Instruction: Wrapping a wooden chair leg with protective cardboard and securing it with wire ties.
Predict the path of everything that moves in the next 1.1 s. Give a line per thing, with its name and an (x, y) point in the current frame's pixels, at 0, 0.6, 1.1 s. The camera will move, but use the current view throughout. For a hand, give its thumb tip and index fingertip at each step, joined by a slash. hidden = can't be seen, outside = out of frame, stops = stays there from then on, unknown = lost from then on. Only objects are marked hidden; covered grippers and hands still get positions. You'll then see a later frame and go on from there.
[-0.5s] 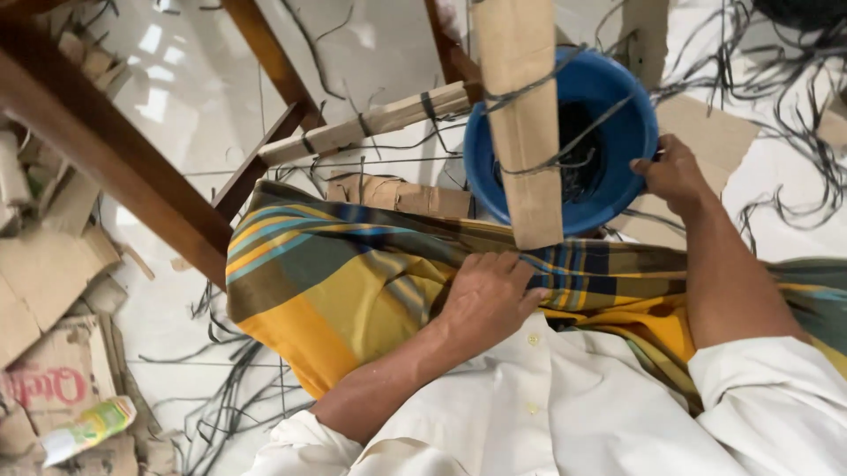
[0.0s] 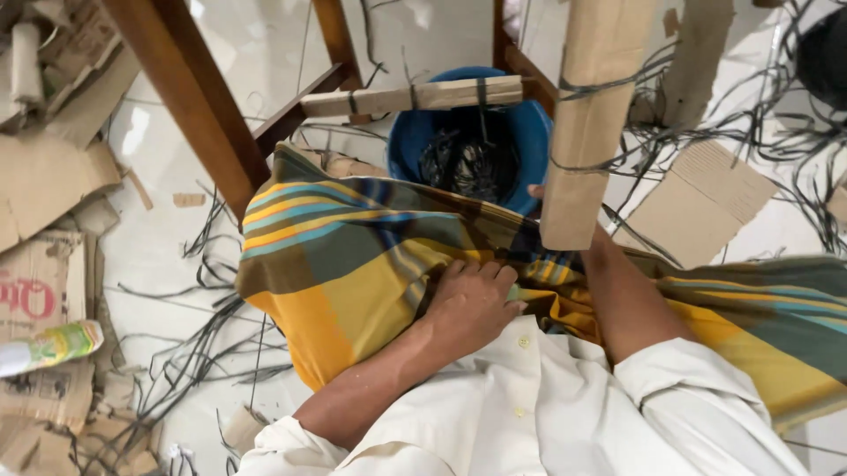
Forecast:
blue plastic bucket: (470, 145) (441, 135) (441, 135)
left hand: (522, 306)/(507, 286) (343, 234)/(330, 220) (241, 147)/(203, 145)
right hand: (526, 178)/(568, 156) (561, 161)/(557, 164) (728, 135)/(733, 127)

